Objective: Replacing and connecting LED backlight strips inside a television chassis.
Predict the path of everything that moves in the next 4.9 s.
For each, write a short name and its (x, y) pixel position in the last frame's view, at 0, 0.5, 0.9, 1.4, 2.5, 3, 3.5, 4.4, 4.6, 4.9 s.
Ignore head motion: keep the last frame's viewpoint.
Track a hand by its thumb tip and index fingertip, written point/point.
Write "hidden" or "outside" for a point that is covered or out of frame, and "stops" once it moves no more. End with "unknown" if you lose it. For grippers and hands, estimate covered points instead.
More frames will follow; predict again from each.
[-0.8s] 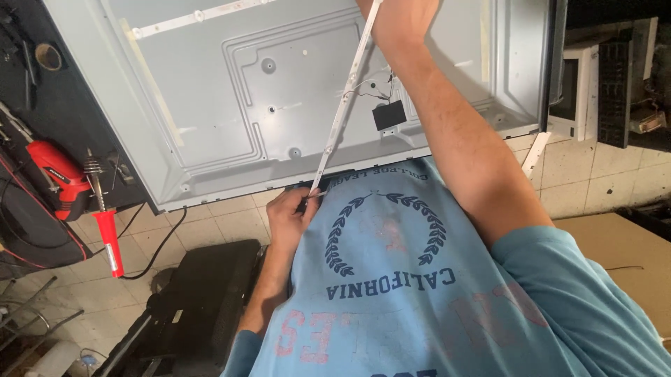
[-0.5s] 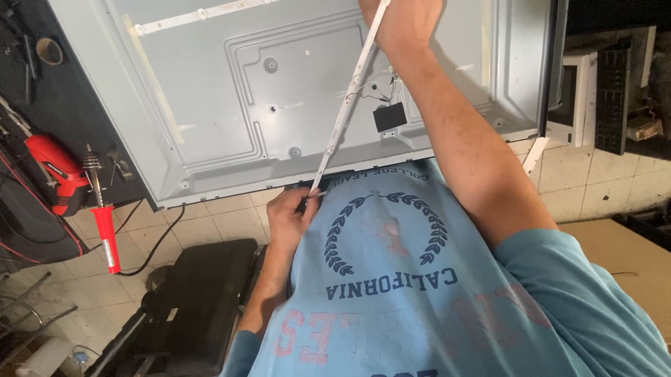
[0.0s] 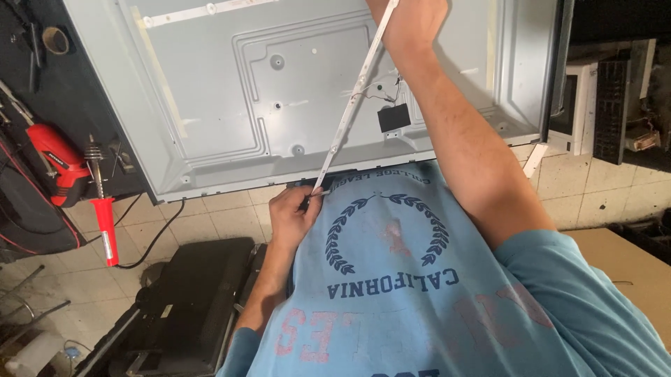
thin backlight wire with white connector: hidden hidden hidden (401, 58) (415, 54) (371, 52) (376, 53) stops
right hand: outside (386, 2)/outside (392, 15)/(390, 11) (397, 19)/(410, 21) (420, 53)/(424, 54) (424, 48)/(425, 29) (403, 62)/(404, 54) (420, 44)/(423, 43) (434, 33)/(437, 36) (375, 55)/(391, 61)

